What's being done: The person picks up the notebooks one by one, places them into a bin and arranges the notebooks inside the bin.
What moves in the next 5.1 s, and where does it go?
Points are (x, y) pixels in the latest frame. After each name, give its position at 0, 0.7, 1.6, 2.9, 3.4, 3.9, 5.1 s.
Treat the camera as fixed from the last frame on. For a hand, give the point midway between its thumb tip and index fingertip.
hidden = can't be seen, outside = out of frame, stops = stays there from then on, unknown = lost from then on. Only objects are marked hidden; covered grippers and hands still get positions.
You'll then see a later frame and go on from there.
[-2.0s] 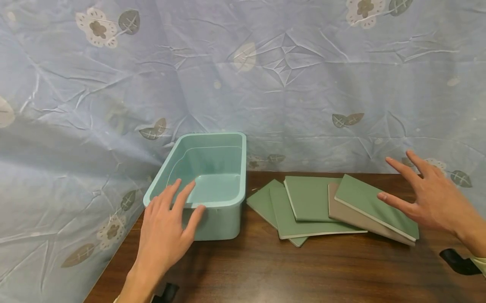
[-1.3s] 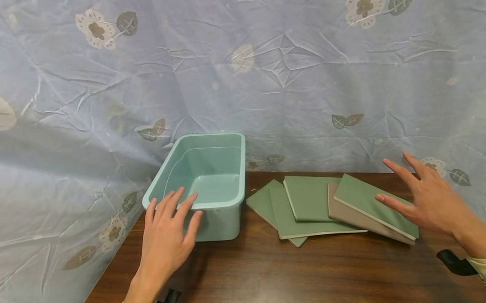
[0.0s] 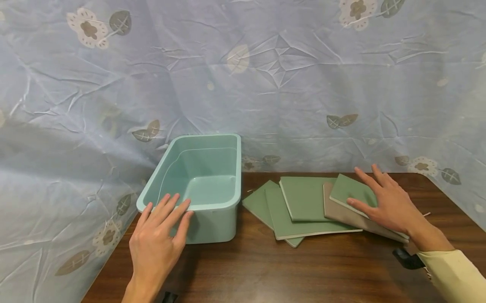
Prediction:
right hand: (341, 184) (331, 196) (333, 196) (335, 196) (335, 198) (333, 198) (328, 197)

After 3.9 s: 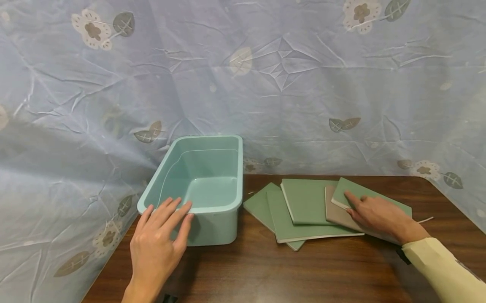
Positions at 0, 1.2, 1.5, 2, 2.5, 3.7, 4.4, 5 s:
green notebook: (371, 203) (372, 203) (371, 203) (362, 208) (363, 212) (357, 194) (365, 197) (360, 189)
right hand: (335, 201) (330, 200) (329, 201) (324, 211) (314, 216) (334, 183) (345, 168) (344, 157)

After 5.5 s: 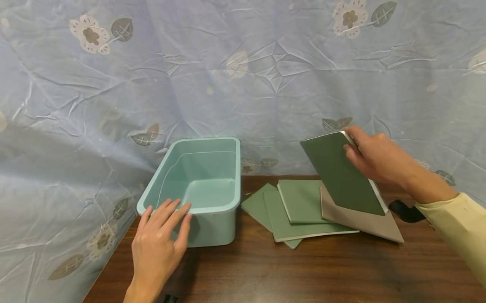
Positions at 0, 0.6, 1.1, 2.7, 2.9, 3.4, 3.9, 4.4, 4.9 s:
green notebook: (343, 173) (331, 161) (320, 162) (292, 145) (289, 143) (279, 136) (265, 136) (253, 140) (252, 144)
right hand: (332, 142) (333, 128) (326, 128) (312, 119) (310, 118) (303, 113) (289, 114) (275, 116) (273, 121)

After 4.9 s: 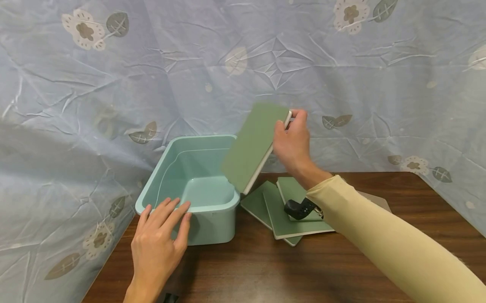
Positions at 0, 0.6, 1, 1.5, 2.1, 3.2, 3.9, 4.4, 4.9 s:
green notebook: (256, 146) (254, 155) (253, 156) (213, 190) stops
right hand: (273, 119) (270, 126) (270, 127) (273, 123) (270, 127) (271, 136) (285, 146) (293, 160) (300, 168)

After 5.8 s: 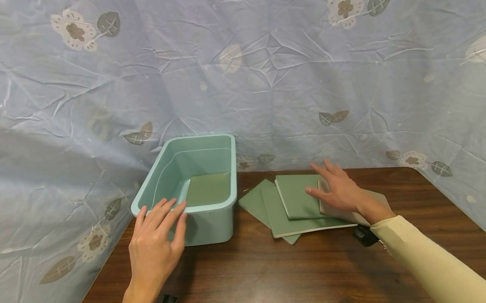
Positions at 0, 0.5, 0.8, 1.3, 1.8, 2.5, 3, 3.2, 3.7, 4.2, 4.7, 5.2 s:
right hand: (299, 176) (299, 182) (300, 186) (303, 193) (306, 197) (306, 198) (306, 199) (306, 199) stops

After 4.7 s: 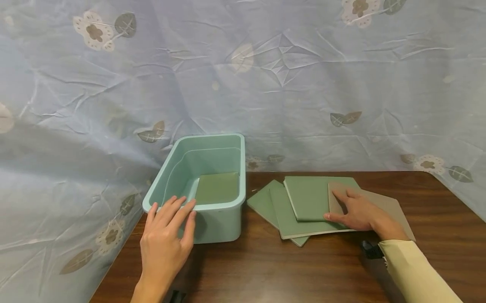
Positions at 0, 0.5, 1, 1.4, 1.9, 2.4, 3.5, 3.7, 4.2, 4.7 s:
brown notebook: (374, 206) (374, 206) (375, 205) (375, 205) (376, 205) (376, 206) (380, 204) (381, 204) (382, 198) (373, 184)
right hand: (318, 199) (318, 198) (319, 197) (319, 197) (324, 197) (329, 203) (338, 196) (341, 193) (348, 184) (355, 173)

